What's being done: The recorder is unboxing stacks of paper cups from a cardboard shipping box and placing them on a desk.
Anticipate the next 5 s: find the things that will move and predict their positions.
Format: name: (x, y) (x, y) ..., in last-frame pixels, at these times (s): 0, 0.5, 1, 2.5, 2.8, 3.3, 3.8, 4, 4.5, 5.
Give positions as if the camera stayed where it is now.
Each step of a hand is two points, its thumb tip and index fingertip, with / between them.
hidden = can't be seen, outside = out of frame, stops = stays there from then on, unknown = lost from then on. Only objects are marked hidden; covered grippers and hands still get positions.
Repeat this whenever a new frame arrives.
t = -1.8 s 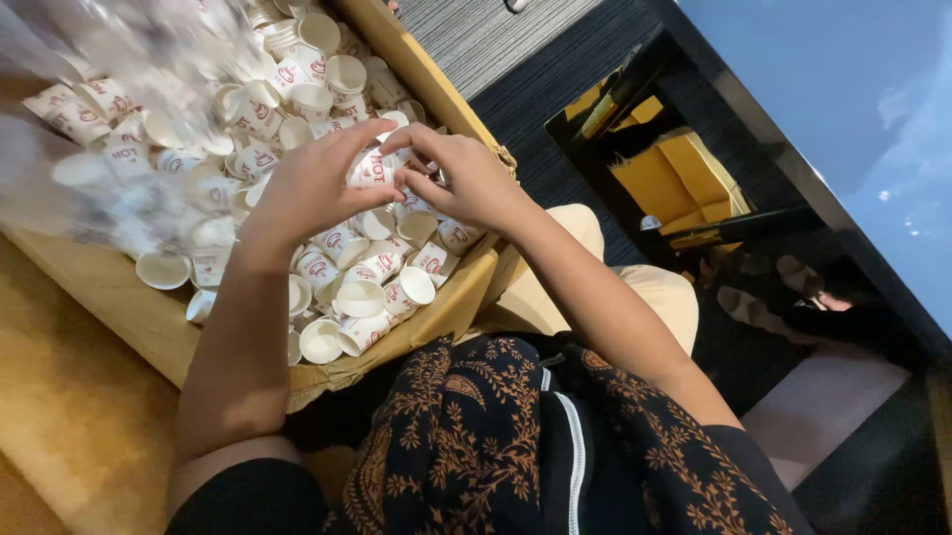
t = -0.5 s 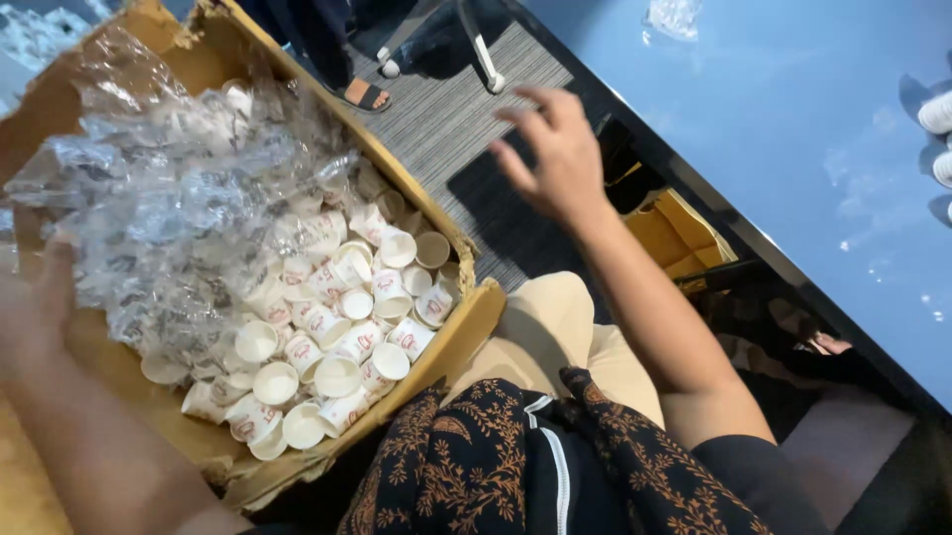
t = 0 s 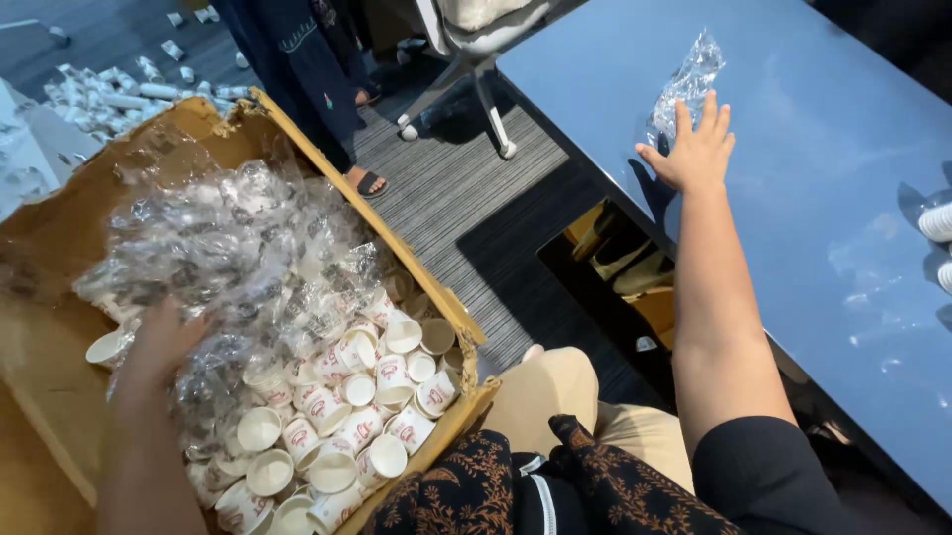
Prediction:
stack of white paper cups: hidden hidden hidden hidden hidden (363, 265) (270, 246) (356, 271) (215, 234) (309, 234)
clear plastic sleeve: (687, 86) (648, 87) hidden hidden hidden hidden hidden hidden hidden hidden
heap of clear plastic wrappers: (231, 267) (196, 233) stops
white paper cup with red print: (109, 348) (216, 120) hidden hidden hidden hidden hidden hidden hidden hidden
white paper cup with red print: hidden hidden hidden (419, 301) (413, 274) hidden hidden hidden hidden hidden
white paper cup with red print: hidden hidden hidden hidden hidden hidden (439, 201) (371, 271) hidden hidden
white paper cup with red print: hidden hidden hidden hidden hidden hidden hidden hidden (394, 248) (373, 206)
left hand: (220, 308)/(174, 295) (142, 269)/(65, 238) (356, 270)/(330, 201) (328, 251)/(323, 225) (314, 264)/(287, 215) (374, 280)/(371, 233) (313, 257)/(277, 226) (382, 276)/(364, 246) (274, 261)/(240, 212) (342, 260)/(322, 211)
right hand: (636, 148)/(682, 99) (620, 144)/(626, 141) (369, 271)/(344, 233) (439, 309)/(427, 280) (427, 288)/(414, 263) (381, 251)/(385, 242) (439, 197)/(429, 178) (387, 258)/(374, 237) (367, 281)/(385, 258) (357, 223)/(377, 194)

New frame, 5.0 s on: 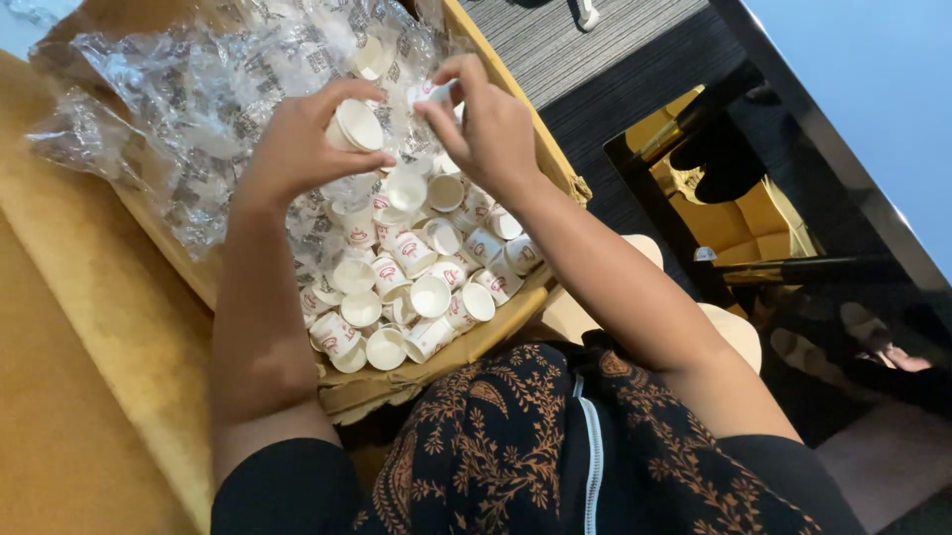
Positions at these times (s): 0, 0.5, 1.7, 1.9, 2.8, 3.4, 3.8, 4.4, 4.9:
stack of white paper cups: (354, 128) (364, 113) (374, 131) (381, 133) (376, 135) (380, 127) (398, 133) (380, 134) (402, 139)
white paper cup with red print: hidden hidden hidden hidden (438, 157) (448, 92) (416, 123) hidden hidden
left hand: (389, 163)/(370, 101) (413, 148)/(385, 95) (419, 157)/(380, 115) (414, 147)/(389, 107) (412, 158)/(394, 103) (420, 156)/(398, 72) (430, 176)/(427, 88) (409, 155)/(393, 121) (432, 168)/(428, 70)
right hand: (411, 120)/(438, 86) (423, 133)/(432, 98) (428, 162)/(435, 147) (467, 193)/(465, 185) (444, 192)/(447, 181) (453, 105)/(456, 108) (429, 143)/(418, 140) (477, 164)/(476, 152) (434, 143)/(428, 114)

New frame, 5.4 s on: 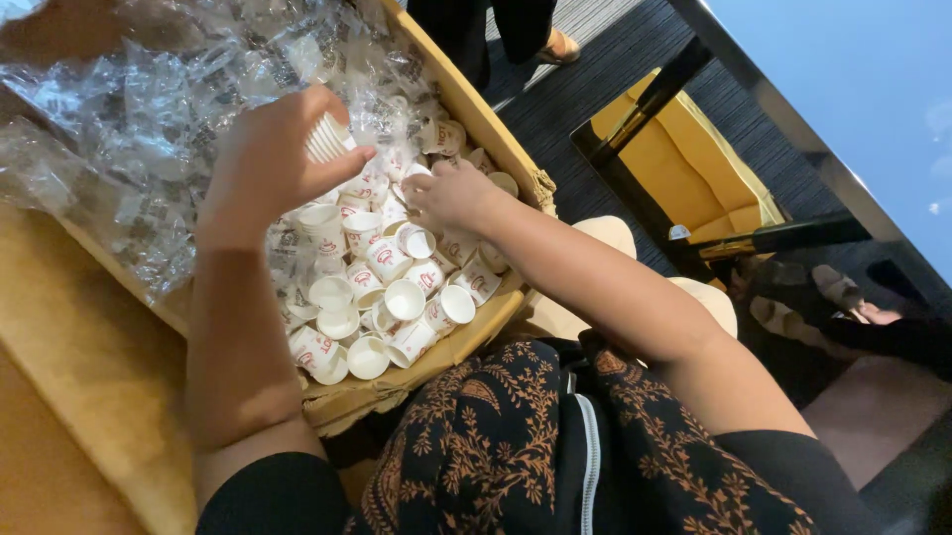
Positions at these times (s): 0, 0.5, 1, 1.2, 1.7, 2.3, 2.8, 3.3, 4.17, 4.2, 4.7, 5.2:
stack of white paper cups: (329, 140) (346, 136) (337, 127) (350, 132) (358, 132) (332, 131) (369, 155) (336, 139) (369, 145) (369, 148) (348, 133) (361, 149)
white paper cup with red print: hidden hidden (409, 119) (417, 71) (377, 123) hidden hidden hidden hidden hidden hidden hidden
left hand: (370, 156)/(333, 122) (385, 154)/(357, 107) (382, 150)/(350, 87) (398, 153)/(359, 60) (395, 153)/(378, 100) (370, 143)/(342, 93) (394, 181)/(384, 133) (369, 161)/(353, 106) (399, 169)/(389, 77) (397, 171)/(390, 78) (389, 155)/(361, 101) (390, 174)/(371, 113)
right hand: (422, 225)/(412, 202) (419, 214)/(378, 196) (403, 157)/(389, 98) (406, 104)/(437, 85) (387, 144)/(392, 127) (402, 179)/(386, 127) (401, 210)/(381, 161) (414, 180)/(413, 161) (391, 152)/(396, 160) (390, 155)/(396, 165) (435, 199)/(412, 166) (412, 209)/(412, 175)

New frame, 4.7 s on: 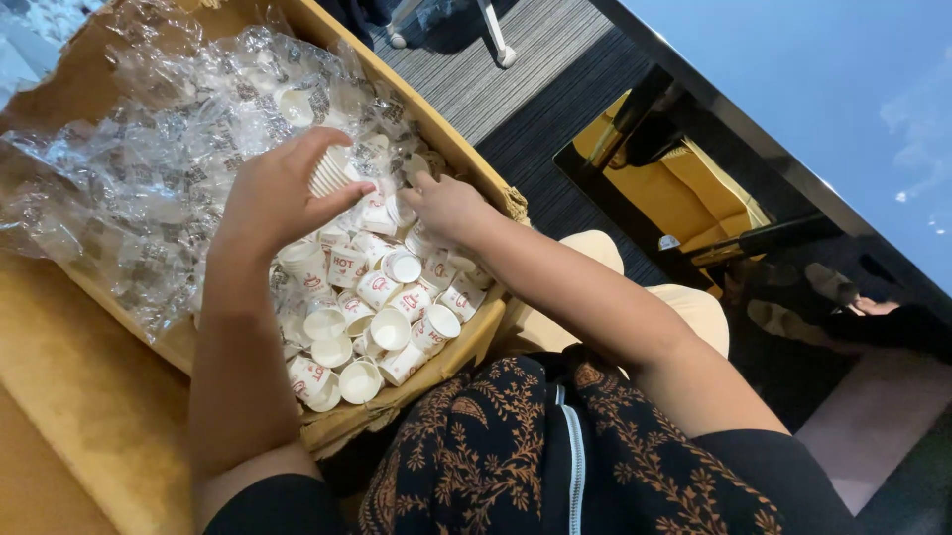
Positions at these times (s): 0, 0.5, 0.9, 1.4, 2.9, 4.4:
stack of white paper cups: (332, 174) (346, 187) (337, 178) stops
white paper cup with red print: hidden hidden (400, 189) (388, 152) hidden hidden
right hand: (424, 227)/(401, 197) (402, 239)/(400, 207) (411, 216)/(408, 202) (384, 184)/(396, 173) (399, 168)/(393, 145) (403, 264)/(391, 225)

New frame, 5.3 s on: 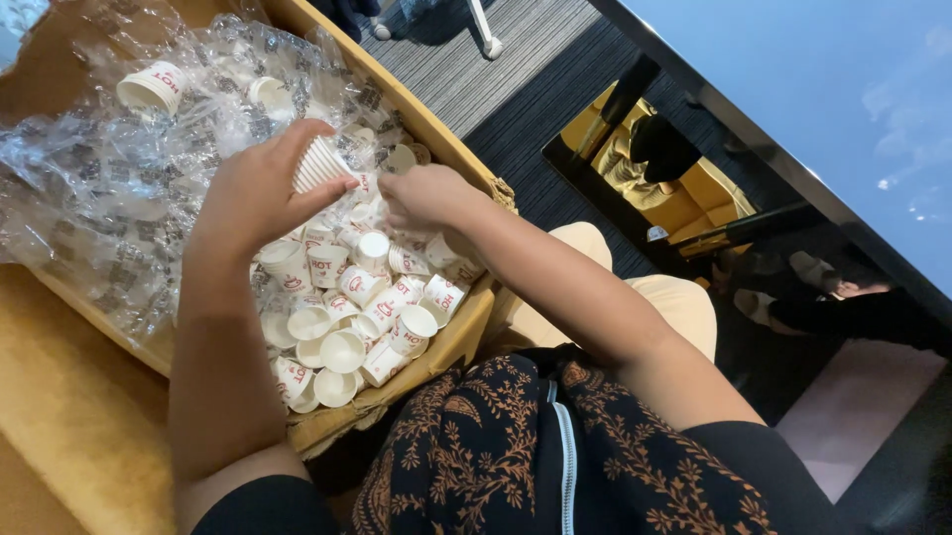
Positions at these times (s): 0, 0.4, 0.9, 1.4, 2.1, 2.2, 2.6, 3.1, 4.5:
white paper cup with red print: hidden (350, 117) (354, 144) hidden hidden hidden hidden hidden hidden
white paper cup with red print: hidden hidden hidden hidden hidden hidden (403, 194) (391, 176) hidden
left hand: (357, 189)/(326, 135) (360, 189)/(322, 120) (360, 191)/(328, 118) (361, 187)/(328, 128) (347, 184)/(314, 126) (349, 187)/(322, 128) (359, 193)/(343, 124) (366, 189)/(348, 124) (348, 179)/(325, 122)
right hand: (397, 225)/(396, 198) (368, 138)/(356, 129) (359, 170)/(363, 178) (374, 146)/(363, 158) (427, 272)/(405, 231) (406, 201)/(385, 173) (431, 236)/(406, 208) (421, 203)/(398, 166) (411, 207)/(399, 196)

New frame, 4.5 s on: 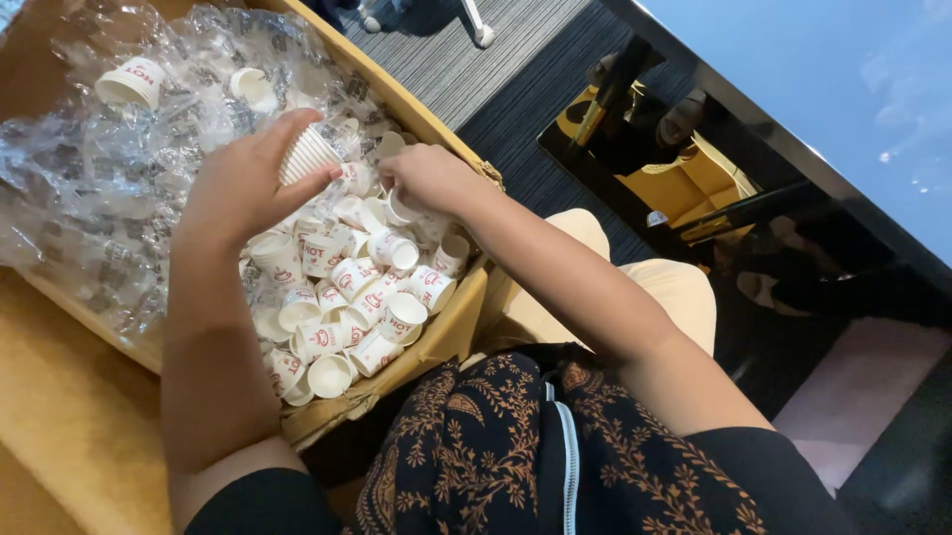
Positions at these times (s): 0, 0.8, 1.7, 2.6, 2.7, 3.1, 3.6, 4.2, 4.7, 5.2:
stack of white paper cups: (308, 156) (312, 168) (313, 168) (337, 176) (323, 169) (311, 166) (331, 180) (340, 185) (352, 182) (349, 182)
white paper cup with red print: (403, 205) (365, 135) hidden hidden hidden hidden hidden hidden hidden hidden
white paper cup with red print: hidden hidden hidden hidden hidden (401, 207) (368, 147) (367, 174) hidden hidden
left hand: (333, 173)/(307, 114) (346, 197)/(338, 111) (335, 190)/(330, 134) (362, 200)/(346, 160) (352, 195)/(328, 144) (336, 180)/(322, 135) (350, 195)/(336, 121) (347, 206)/(353, 147) (364, 210)/(369, 148) (351, 204)/(347, 134)
right hand: (400, 199)/(388, 189) (382, 115)/(370, 113) (377, 154)/(365, 123) (366, 149)/(350, 101) (399, 216)/(379, 179) (425, 229)/(413, 221) (381, 159)/(351, 124) (377, 177)/(365, 127) (370, 170)/(375, 131) (369, 165)/(351, 118)

